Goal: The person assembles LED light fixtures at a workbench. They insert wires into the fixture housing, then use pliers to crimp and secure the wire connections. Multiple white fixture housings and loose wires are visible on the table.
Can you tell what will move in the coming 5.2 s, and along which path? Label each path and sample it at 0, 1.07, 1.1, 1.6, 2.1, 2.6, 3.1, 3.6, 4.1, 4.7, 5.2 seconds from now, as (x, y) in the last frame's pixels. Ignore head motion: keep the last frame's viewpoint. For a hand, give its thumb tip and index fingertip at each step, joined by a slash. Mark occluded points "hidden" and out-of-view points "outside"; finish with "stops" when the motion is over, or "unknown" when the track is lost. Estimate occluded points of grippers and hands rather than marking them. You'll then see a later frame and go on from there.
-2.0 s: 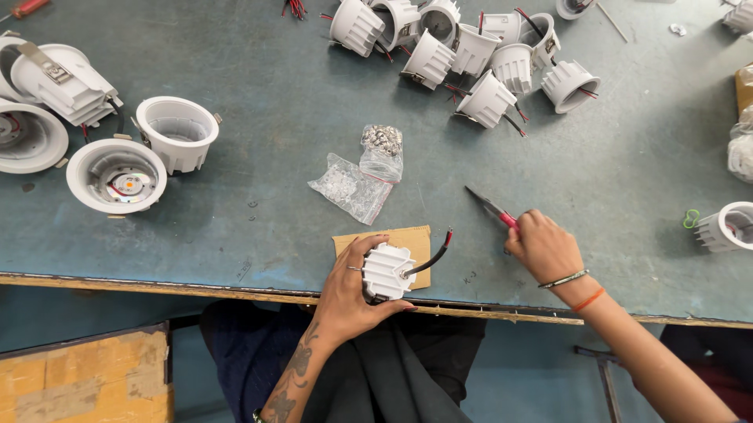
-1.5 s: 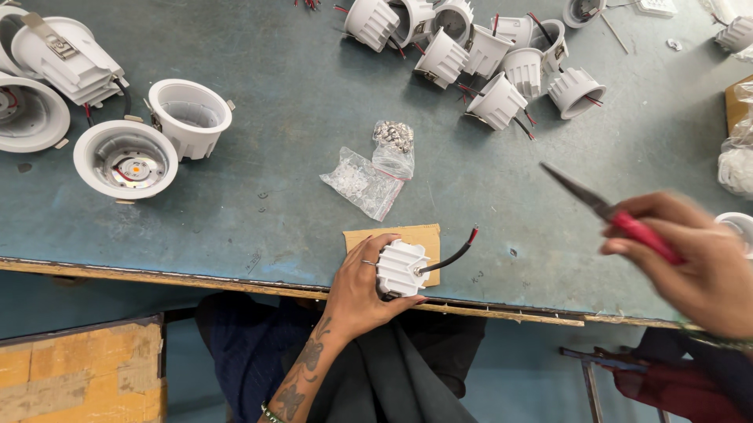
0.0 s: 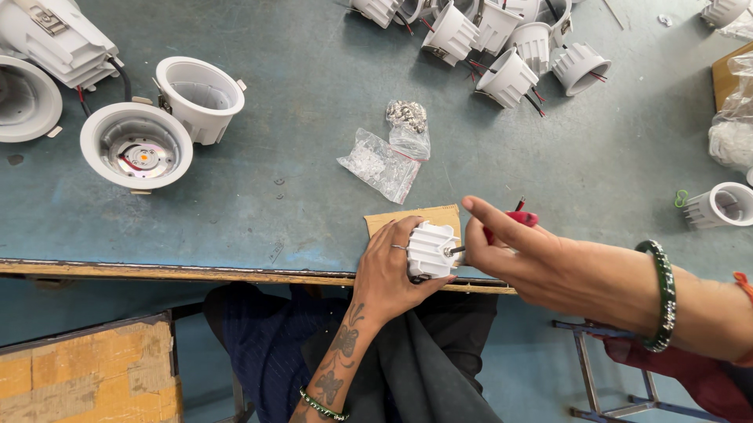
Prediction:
white ribbed LED fixture housing with black wire: (431, 250) (429, 252) (429, 252) (430, 253) (444, 260) (439, 268) (438, 269) (435, 271) (432, 257) (414, 249) (404, 249)
red-handled needle-nose pliers: (488, 235) (471, 239) (471, 239) (469, 236) (492, 244) (493, 249) (493, 247) (496, 251) (483, 226) (499, 210) (519, 203)
left hand: (450, 277)/(418, 217) (448, 278)/(417, 219) (448, 278)/(417, 219) (450, 277)/(418, 220) (469, 282)/(427, 229) (461, 284)/(418, 235) (461, 283)/(421, 240) (458, 284)/(418, 247) (453, 279)/(416, 226) (435, 277)/(412, 216) (416, 281)/(402, 202)
right hand: (533, 244)/(520, 218) (535, 236)/(526, 211) (535, 229)/(530, 207) (525, 227)/(517, 212) (556, 234)/(559, 220) (559, 235)/(550, 221) (521, 236)/(526, 194) (495, 265)/(562, 263) (550, 207)/(515, 180) (574, 191)/(555, 150) (519, 225)/(499, 231)

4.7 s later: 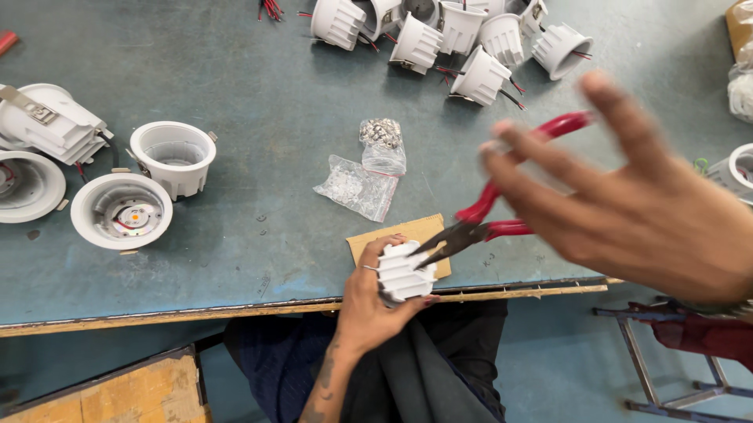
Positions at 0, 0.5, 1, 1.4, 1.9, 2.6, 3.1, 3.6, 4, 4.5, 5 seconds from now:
white ribbed LED fixture housing with black wire: (405, 271) (396, 271) (396, 265) (403, 261) (407, 260) (406, 257) (405, 255) (396, 249) stops
red-handled needle-nose pliers: (473, 229) (513, 207) (485, 233) (475, 236) (467, 225) (471, 217) (482, 233) (495, 249) (476, 201) (466, 195) (466, 195)
left hand: (430, 297)/(398, 239) (414, 301)/(388, 226) (417, 288)/(385, 236) (420, 284)/(389, 230) (419, 285)/(391, 229) (419, 283)/(390, 225) (418, 282)/(387, 223) (411, 272)/(375, 221) (409, 272)/(373, 219) (408, 275)/(374, 220) (406, 277)/(374, 221)
right hand: (547, 200)/(519, 162) (514, 231)/(497, 238) (489, 253)/(489, 228) (495, 240)/(478, 210) (492, 222)/(469, 205) (497, 206)/(468, 187) (500, 235)/(500, 219) (515, 266)/(505, 247) (486, 221)/(491, 200) (415, 259)/(405, 244) (416, 257)/(410, 240)

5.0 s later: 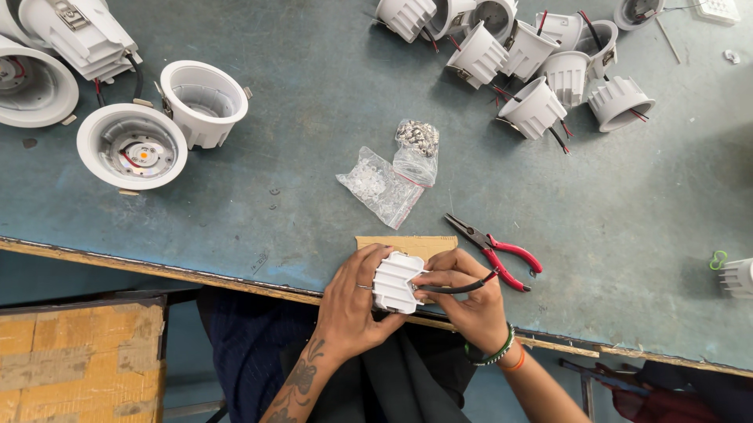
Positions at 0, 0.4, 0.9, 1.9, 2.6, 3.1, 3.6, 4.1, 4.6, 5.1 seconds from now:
white ribbed LED fixture housing with black wire: (398, 282) (395, 281) (397, 284) (383, 246) (390, 277) (395, 301) (415, 292) stops
red-handled needle-nose pliers: (487, 244) (487, 244) (487, 245) (468, 238) (549, 274) (562, 320) outside (483, 298) (478, 289) (464, 291)
left hand: (402, 311)/(386, 247) (406, 309)/(383, 244) (411, 310)/(386, 248) (414, 255)/(402, 193) unknown
right hand: (419, 295)/(418, 278) (452, 282)/(456, 266) (499, 271)/(512, 260) (466, 258)/(483, 254) (550, 281)/(533, 273) (554, 330)/(543, 302) (733, 366)/(709, 321) (567, 295)/(531, 245) (547, 281)/(545, 241) (521, 289)/(503, 246)

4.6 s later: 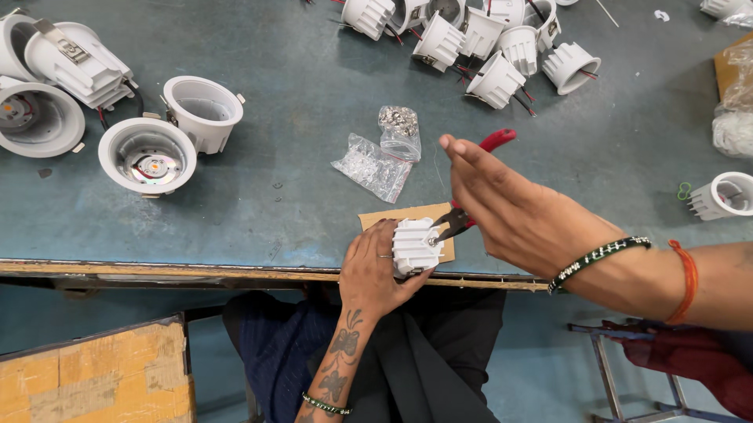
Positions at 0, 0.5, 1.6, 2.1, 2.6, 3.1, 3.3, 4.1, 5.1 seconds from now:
red-handled needle-nose pliers: (460, 217) (450, 227) (470, 221) (606, 145) (554, 192) (545, 200) (541, 202) (522, 212) (462, 215)
left hand: (430, 266)/(394, 220) (429, 266)/(392, 220) (425, 267)/(390, 218) (452, 270)/(440, 231) (432, 255)/(440, 238) (442, 251)/(460, 223) (436, 252)/(450, 230) stops
right hand: (515, 196)/(507, 162) (498, 214)/(476, 181) (488, 231)/(476, 222) (597, 174)/(576, 172) (562, 213)/(545, 201) (571, 221)/(552, 202) (575, 225)/(546, 201) (587, 222)/(553, 188) (512, 192)/(497, 180)

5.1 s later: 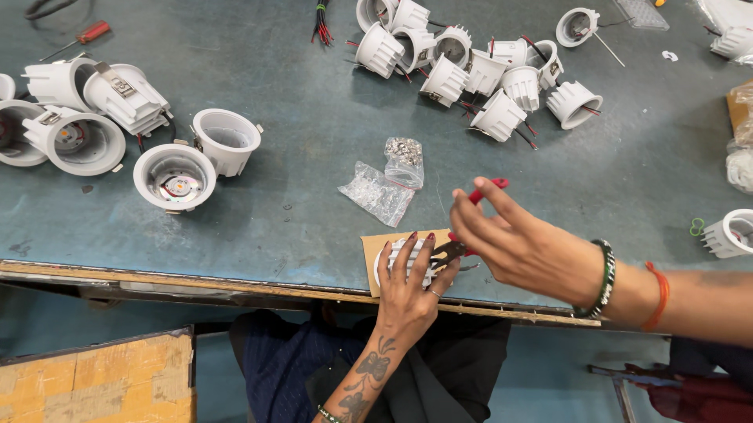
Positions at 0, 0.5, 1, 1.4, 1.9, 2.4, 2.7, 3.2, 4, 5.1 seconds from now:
white ribbed LED fixture housing with black wire: (406, 263) (405, 265) (405, 265) (406, 266) (407, 265) (409, 267) (411, 266) (425, 273) stops
left hand: (437, 275)/(456, 258) (434, 277)/(459, 260) (433, 276)/(461, 258) (431, 278)/(461, 259) (436, 278)/(460, 262) (444, 277)/(464, 259) (450, 289)/(431, 261) (444, 291)/(413, 240) stops
right hand: (508, 223)/(493, 212) (499, 222)/(489, 207) (502, 215)/(500, 212) (482, 239)/(460, 207) (510, 254)/(501, 214) (506, 251)/(507, 209) (502, 253)/(489, 198) (518, 255)/(511, 203) (522, 243)/(521, 214) (503, 256)/(517, 227)

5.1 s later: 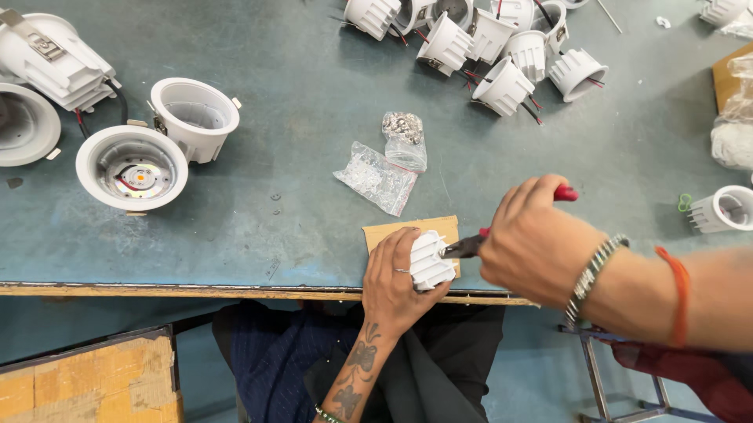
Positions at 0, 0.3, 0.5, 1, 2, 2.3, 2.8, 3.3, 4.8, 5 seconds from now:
white ribbed LED fixture housing with black wire: (431, 260) (428, 262) (424, 262) (418, 261) (417, 261) (417, 260) (420, 260) (420, 260) (413, 258) (412, 258)
red-handled needle-nose pliers: (479, 243) (465, 238) (478, 235) (486, 239) (472, 227) (468, 239) (463, 239) (460, 241) (466, 221) (463, 223)
left hand: (446, 275)/(415, 229) (443, 275)/(411, 229) (441, 275)/(408, 230) (438, 273)/(405, 231) (438, 272)/(405, 231) (438, 272)/(404, 230) (439, 273)/(407, 230) (440, 272)/(405, 228) (433, 267)/(399, 228) (433, 267)/(399, 228)
right hand: (518, 243)/(535, 212) (473, 238)/(531, 220) (474, 228)/(550, 220) (479, 228)/(548, 249) (534, 227)/(524, 196) (523, 237)/(518, 200) (508, 239)/(505, 187) (499, 238)/(516, 204) (528, 217)/(503, 173) (526, 220)/(505, 181)

